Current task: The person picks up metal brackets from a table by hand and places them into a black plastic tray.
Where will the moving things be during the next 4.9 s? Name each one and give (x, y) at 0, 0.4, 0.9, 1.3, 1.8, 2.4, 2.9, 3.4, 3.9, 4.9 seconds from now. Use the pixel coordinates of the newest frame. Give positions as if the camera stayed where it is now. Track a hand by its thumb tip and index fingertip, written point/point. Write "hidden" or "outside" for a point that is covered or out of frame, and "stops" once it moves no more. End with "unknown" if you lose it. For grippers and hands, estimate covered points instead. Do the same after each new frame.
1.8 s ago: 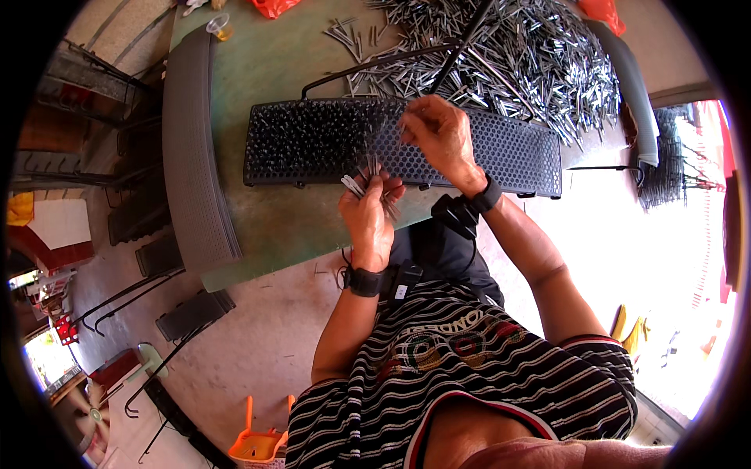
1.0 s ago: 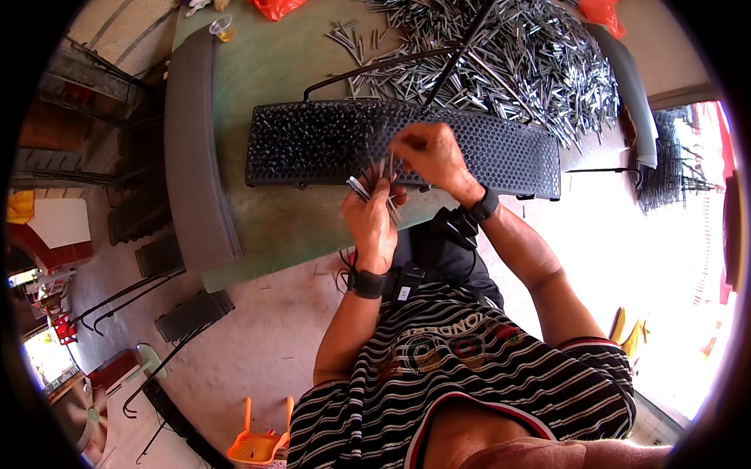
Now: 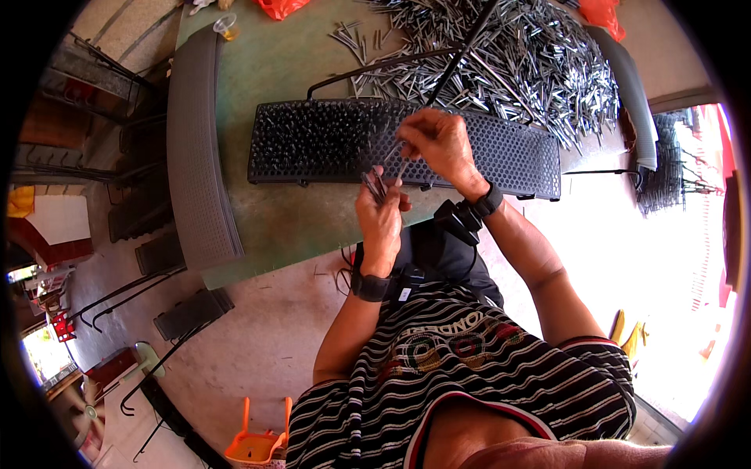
bunch of thin metal brackets: (375, 186) (365, 189) (368, 188) (359, 191) (349, 192) (365, 192) (361, 197) (358, 196) stops
thin metal bracket: hidden hidden hidden hidden hidden hidden (384, 163) (397, 130) hidden hidden
left hand: (394, 182)/(394, 174) (378, 184)/(376, 174) (384, 181)/(381, 169) (370, 184)/(366, 171) (355, 180)/(355, 165) (379, 186)/(386, 182) (369, 186)/(376, 184) (369, 187)/(373, 184) (366, 187)/(370, 182) (366, 192)/(365, 178)
right hand: (404, 130)/(402, 128) (401, 118)/(403, 113) (386, 159)/(393, 160) (398, 122)/(403, 117) (405, 141)/(392, 127) (391, 185)/(386, 182) (390, 151)/(390, 150) (406, 125)/(407, 117) (389, 142)/(392, 135) (390, 146)/(380, 142)

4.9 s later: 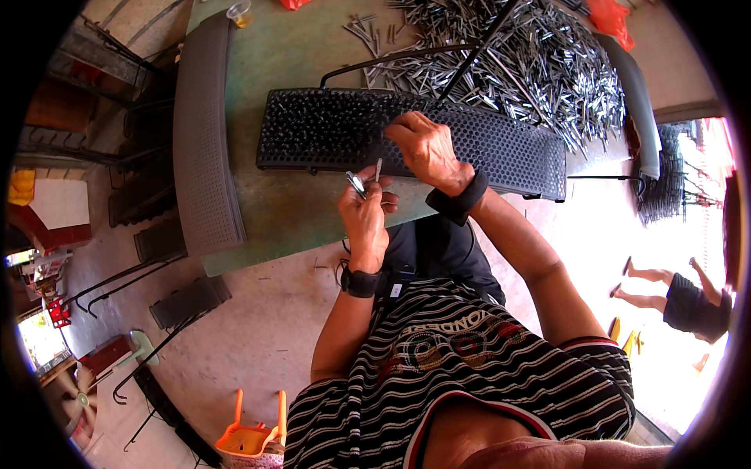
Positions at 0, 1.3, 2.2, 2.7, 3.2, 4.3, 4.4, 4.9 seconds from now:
thin metal bracket: hidden hidden (414, 121) (389, 137) hidden hidden hidden hidden
left hand: (375, 183)/(375, 169) (373, 177)/(376, 170) (383, 185)/(381, 175) (366, 190)/(364, 182) (361, 184)/(363, 175) unknown
right hand: (401, 138)/(392, 133) (402, 131)/(402, 127) (404, 128)/(406, 122) (391, 147)/(395, 141) (394, 139)/(397, 133) (439, 100)/(439, 100) (431, 104)/(432, 103) (402, 149)/(401, 141)

